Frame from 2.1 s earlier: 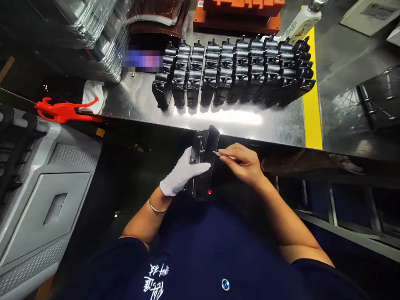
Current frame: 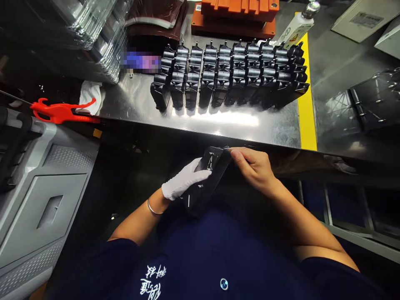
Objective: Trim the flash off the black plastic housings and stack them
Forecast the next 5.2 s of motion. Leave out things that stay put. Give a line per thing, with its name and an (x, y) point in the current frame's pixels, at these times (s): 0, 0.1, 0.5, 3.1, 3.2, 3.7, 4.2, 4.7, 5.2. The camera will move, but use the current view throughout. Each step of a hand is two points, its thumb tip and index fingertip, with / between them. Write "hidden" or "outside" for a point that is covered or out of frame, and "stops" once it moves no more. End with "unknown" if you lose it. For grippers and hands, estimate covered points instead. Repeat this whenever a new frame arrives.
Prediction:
black plastic housing: (205, 173) (206, 172) (207, 164) hidden (202, 183) (199, 181) (199, 181) (206, 177) (197, 162)
slim metal trimming knife: (241, 154) (242, 153) (252, 163) hidden (227, 173) (232, 172) (233, 174) (229, 176) (224, 173)
right hand: (232, 155)/(224, 156) (236, 155)/(228, 153) (225, 168)/(240, 170) unknown

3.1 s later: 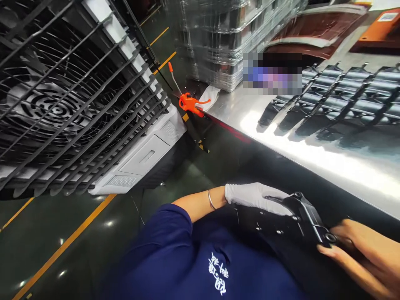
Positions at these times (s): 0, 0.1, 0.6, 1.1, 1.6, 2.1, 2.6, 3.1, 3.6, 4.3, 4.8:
black plastic housing: hidden (287, 223) (284, 219) (286, 220) (297, 221) (284, 195) (284, 198) (287, 206) (282, 199) (292, 205) (289, 210)
slim metal trimming knife: hidden (344, 241) (361, 249) (362, 253) (346, 248) (326, 235) (346, 229) (357, 225) (362, 244) (339, 269) (359, 262)

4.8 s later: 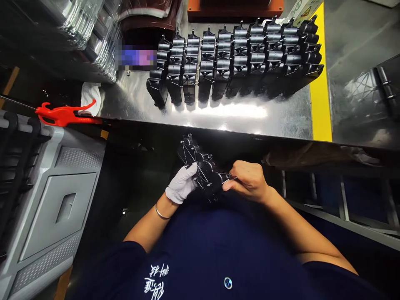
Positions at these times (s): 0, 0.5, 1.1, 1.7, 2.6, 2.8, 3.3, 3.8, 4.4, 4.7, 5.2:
black plastic housing: (202, 168) (205, 179) (209, 155) (196, 159) (197, 165) (197, 163) (201, 166) (205, 168) (202, 168) (206, 170) hidden
slim metal trimming knife: (238, 176) (252, 158) (249, 164) (238, 164) (229, 180) (232, 175) (237, 164) (247, 157) (251, 157) (253, 156) (250, 179)
left hand: (198, 164)/(203, 162) (207, 163)/(224, 174) unknown
right hand: (220, 188)/(234, 185) (234, 170)/(234, 149) (237, 160)/(245, 145) (225, 160)/(223, 167) (217, 198)/(230, 187) (218, 188)/(233, 183) (221, 170)/(228, 172) (228, 157)/(232, 162) (233, 158)/(235, 163) (227, 162)/(236, 166) (246, 186)/(251, 194)

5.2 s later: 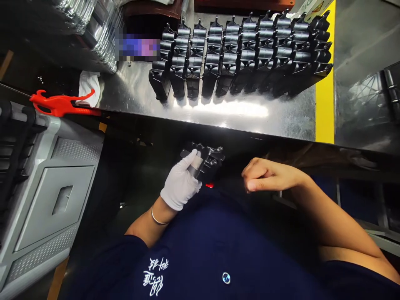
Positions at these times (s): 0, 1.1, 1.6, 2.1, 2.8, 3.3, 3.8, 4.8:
black plastic housing: hidden (198, 159) (200, 160) (199, 161) (196, 159) (194, 159) (191, 158) (184, 157)
slim metal trimming knife: (251, 178) (227, 161) (233, 162) (235, 163) (231, 160) (227, 158) (231, 167) (231, 167)
right hand: (248, 184)/(252, 192) (222, 157)/(215, 164) (228, 162)/(219, 164) (228, 164)/(219, 166) (225, 159)/(218, 160) (221, 155)/(215, 158) (226, 164)/(219, 171) (225, 162)/(220, 166)

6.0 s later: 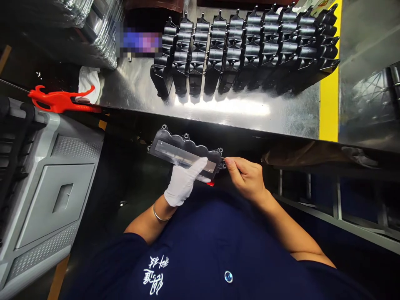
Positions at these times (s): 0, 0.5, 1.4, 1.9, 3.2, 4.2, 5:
black plastic housing: (186, 155) (198, 158) (198, 156) (192, 148) (229, 173) (213, 191) (213, 182)
slim metal trimming knife: (234, 162) (258, 172) (258, 165) (255, 171) (262, 179) (238, 177) (234, 172)
left hand: (206, 158)/(201, 149) (214, 167)/(214, 166) (208, 159)/(212, 160) (198, 150)/(203, 150) (214, 156)/(223, 167) (222, 170)/(218, 184) (214, 161)/(214, 171)
right hand: (227, 161)/(221, 165) (231, 180)/(235, 186) (230, 172)/(234, 174) (232, 182)/(237, 182) (233, 187)/(229, 163) (226, 175)/(224, 180) (228, 170)/(230, 182)

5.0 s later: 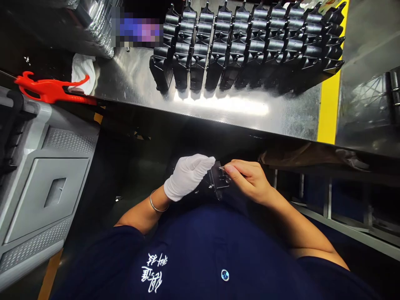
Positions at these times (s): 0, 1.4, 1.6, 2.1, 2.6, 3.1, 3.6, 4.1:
black plastic housing: (211, 180) (212, 182) (212, 184) (207, 174) (206, 173) (202, 167) (202, 172) (201, 172)
slim metal trimming knife: (233, 171) (238, 183) (236, 180) (237, 173) (238, 171) (240, 168) (244, 166) (243, 167)
left hand: (213, 159)/(213, 169) (219, 162)/(215, 173) (219, 162)/(215, 174) (214, 153)/(209, 167) (213, 150)/(202, 166) (211, 143)/(200, 160) (210, 142)/(204, 159) (208, 142)/(204, 158)
right hand: (227, 169)/(228, 181) (238, 190)/(234, 194) (224, 197)/(236, 191) (222, 183)/(231, 180) (222, 178)/(230, 176) (240, 168)/(231, 173) (229, 162)/(229, 166) (229, 162)/(227, 165)

